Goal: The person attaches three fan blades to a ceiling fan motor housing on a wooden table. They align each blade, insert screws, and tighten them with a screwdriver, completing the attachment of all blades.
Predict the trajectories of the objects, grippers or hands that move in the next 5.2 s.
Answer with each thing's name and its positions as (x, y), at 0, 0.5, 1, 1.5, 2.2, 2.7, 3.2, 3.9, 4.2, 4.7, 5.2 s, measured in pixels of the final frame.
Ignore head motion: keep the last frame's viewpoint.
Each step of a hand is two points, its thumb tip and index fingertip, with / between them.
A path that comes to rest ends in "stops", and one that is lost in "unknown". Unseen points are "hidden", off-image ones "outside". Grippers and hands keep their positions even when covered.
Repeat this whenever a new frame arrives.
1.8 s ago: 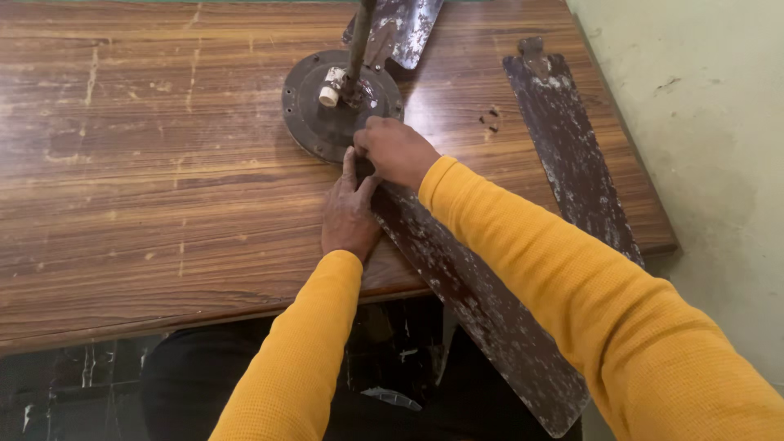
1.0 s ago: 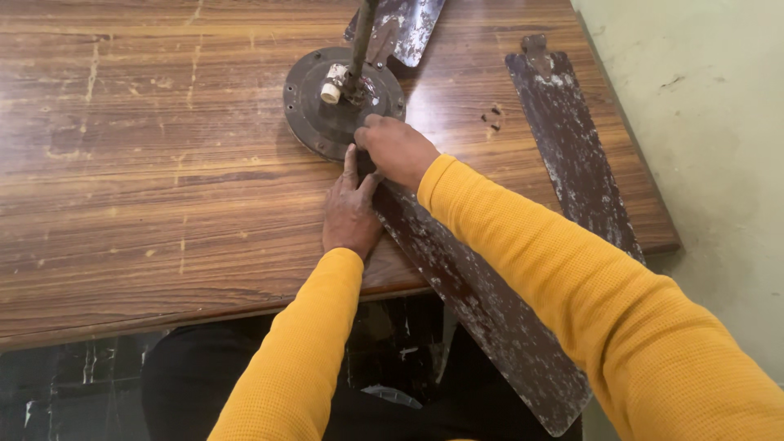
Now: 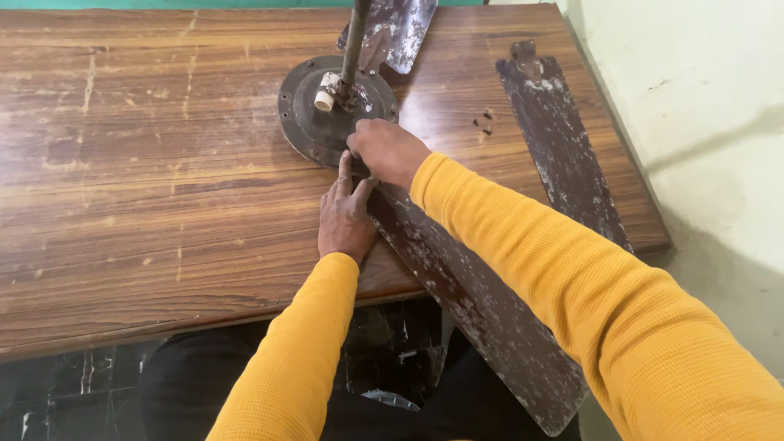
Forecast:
worn brown fan blade: (474, 296) (462, 282) (462, 282) (462, 282) (462, 282) (454, 281) (454, 282) (559, 175) (590, 187) (590, 178) (590, 178)
worn brown fan blade: (394, 29) (394, 29) (394, 29) (394, 29) (394, 29) (394, 29) (394, 29) (394, 29) (394, 29) (452, 30) (557, 114)
small dark screw: hidden (511, 132) (501, 133) (502, 131) (487, 112) stops
left hand: (368, 211)/(374, 180) (360, 208)/(375, 177) (367, 207)/(372, 178) (363, 207)/(372, 179) (362, 209)/(372, 177) (363, 206)/(371, 177) (360, 208)/(370, 176) (361, 194)/(353, 159) (360, 197)/(352, 161) (337, 184)/(327, 161) (317, 145)/(293, 122)
right hand: (363, 154)/(360, 153) (505, 129)/(506, 126) (498, 135)/(502, 129) (496, 137)/(504, 130) (421, 256)/(452, 200) (429, 285)/(459, 228) (419, 290)/(444, 232) (534, 191)/(567, 162) (547, 175)/(578, 154) (579, 159)/(592, 153) (684, 170)/(667, 160)

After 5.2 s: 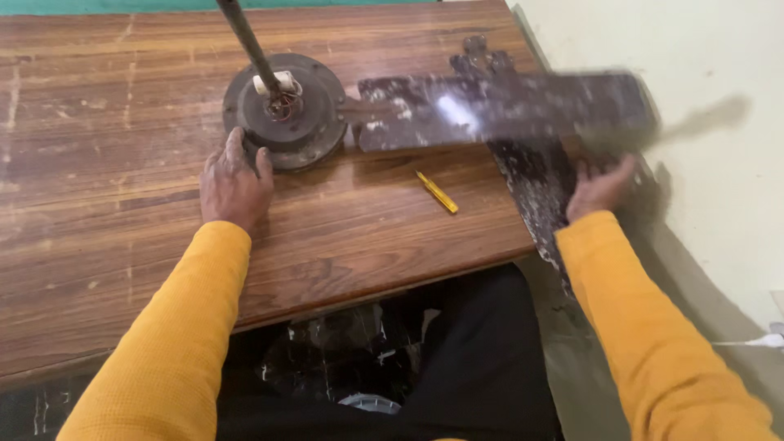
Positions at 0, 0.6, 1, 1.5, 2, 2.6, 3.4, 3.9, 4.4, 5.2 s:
worn brown fan blade: (502, 108) (481, 228) (415, 286) (414, 291) (419, 290) (413, 293) stops
small yellow screwdriver: (437, 192) (437, 192) (437, 192) (408, 176) (302, 145) (288, 149) (282, 143) (278, 139) hidden hidden
left hand: (264, 149)/(237, 125) (261, 120)/(227, 92) (261, 115)/(233, 86) (285, 211)/(270, 174) (316, 237)/(324, 189) (313, 237)/(328, 192) stops
right hand: (636, 157)/(620, 148) (674, 247)/(613, 240) (479, 247)/(477, 227) (422, 189)/(426, 181) (325, 145)/(330, 142) (312, 143)/(334, 140) (322, 154)/(314, 151) (314, 146)/(306, 137) (317, 144)/(340, 136) (313, 156)/(341, 153)

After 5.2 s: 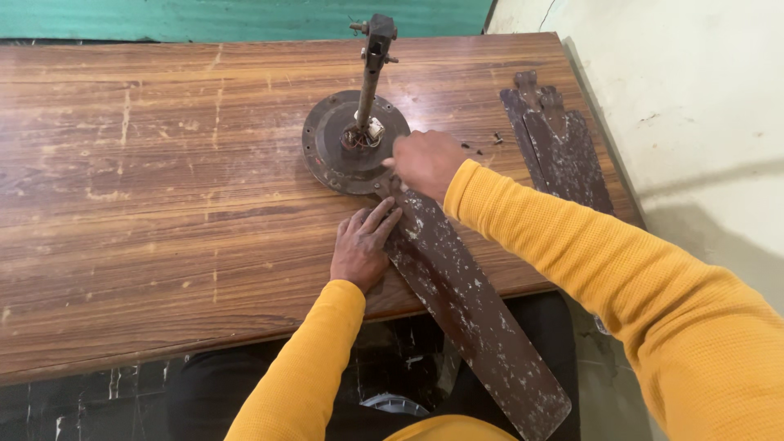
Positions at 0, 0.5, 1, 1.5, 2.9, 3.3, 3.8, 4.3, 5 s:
right hand: (391, 174)/(415, 172) (391, 175)/(388, 163) (387, 177)/(387, 165) (377, 180)/(392, 174) (378, 183)/(373, 168) (375, 187)/(377, 168) (375, 177)/(391, 172) (378, 181)/(368, 172) (398, 168)/(413, 160)

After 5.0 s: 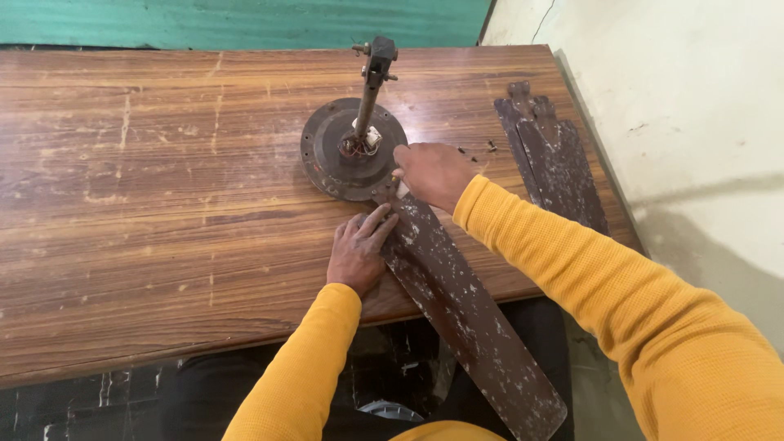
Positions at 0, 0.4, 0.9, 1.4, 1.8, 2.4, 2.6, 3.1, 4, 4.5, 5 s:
small yellow screwdriver: (397, 179) (394, 181) (392, 179) (392, 180) (394, 183) (440, 198) (439, 200) (434, 203) stops
left hand: (375, 254)/(394, 215) (375, 253)/(393, 215) (375, 253)/(393, 214) (375, 254)/(394, 215) (374, 253)/(394, 216) (373, 251)/(388, 216) (362, 248)/(369, 215) (370, 197)/(368, 185) (378, 193)/(356, 199) (368, 194)/(360, 191) (375, 199)/(359, 188)
right hand: (395, 174)/(410, 166) (390, 175)/(411, 171) (388, 173)/(411, 173) (391, 175)/(409, 170) (395, 180)/(411, 175) (438, 205)/(433, 196) (432, 209)/(434, 196) (423, 216)/(430, 196) stops

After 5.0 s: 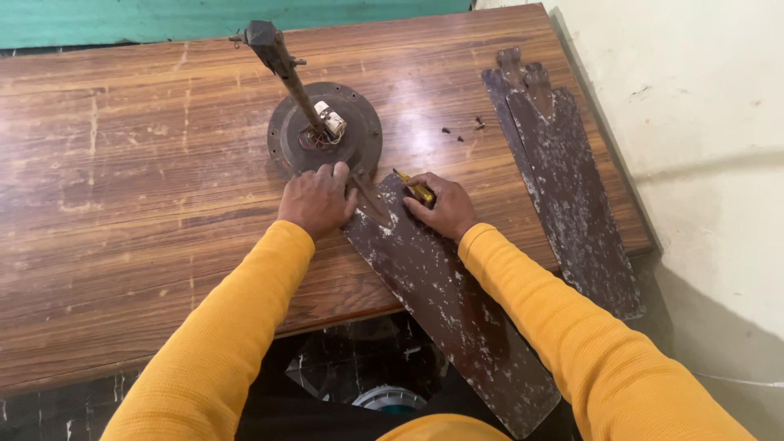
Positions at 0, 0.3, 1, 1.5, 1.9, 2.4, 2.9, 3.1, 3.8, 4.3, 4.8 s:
worn brown fan blade: (447, 299) (446, 298) (446, 299) (451, 307) (439, 309) (435, 310) (440, 307) (443, 300) stops
small dark screw: hidden hidden hidden (416, 150) (440, 150) (464, 149) (471, 146) stops
left hand: (354, 188)/(337, 178) (351, 180)/(336, 182) (350, 182)/(336, 181) (424, 151)/(420, 148) (465, 154)/(469, 146) (460, 159)/(464, 149) (474, 146)/(474, 122) (428, 179)/(426, 163) (358, 169)/(349, 171) (374, 170)/(343, 170) (354, 164)/(342, 166)
right hand: (406, 202)/(411, 183) (405, 201)/(410, 183) (405, 200)/(410, 183) (406, 201)/(413, 184) (398, 214)/(407, 181) (400, 218)/(410, 196) (409, 214)/(413, 194) (407, 203)/(410, 179) (401, 198)/(406, 185) stops

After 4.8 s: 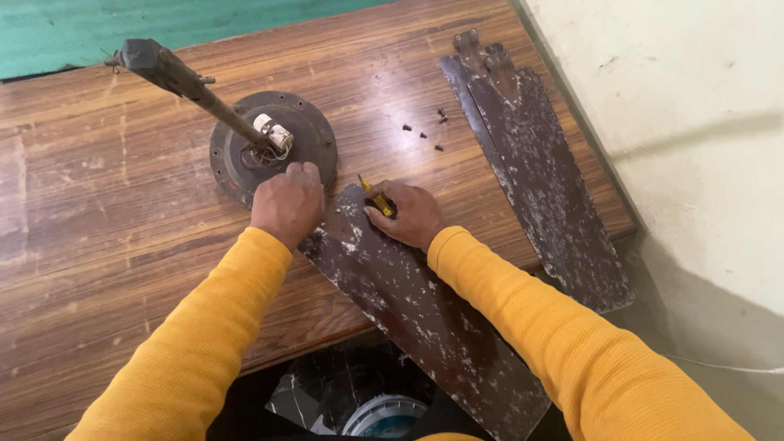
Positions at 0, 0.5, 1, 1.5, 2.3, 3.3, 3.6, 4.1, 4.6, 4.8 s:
small yellow screwdriver: (377, 198) (377, 199) (378, 199) (379, 200) hidden (360, 187) (359, 184) (382, 200) stops
left hand: (315, 182)/(303, 186) (327, 178)/(308, 200) (320, 181)/(303, 197) (326, 177)/(305, 195) (440, 165)/(440, 159) (444, 162)/(448, 157) (443, 162)/(449, 146) (299, 228)/(283, 214) (283, 225)/(256, 211) (284, 225)/(263, 209)
right hand: (368, 212)/(373, 197) (368, 211)/(372, 196) (368, 212)/(372, 198) (368, 212)/(372, 198) (375, 217)/(383, 193) (378, 223)/(385, 201) (378, 216)/(383, 190) (371, 209)/(375, 197) stops

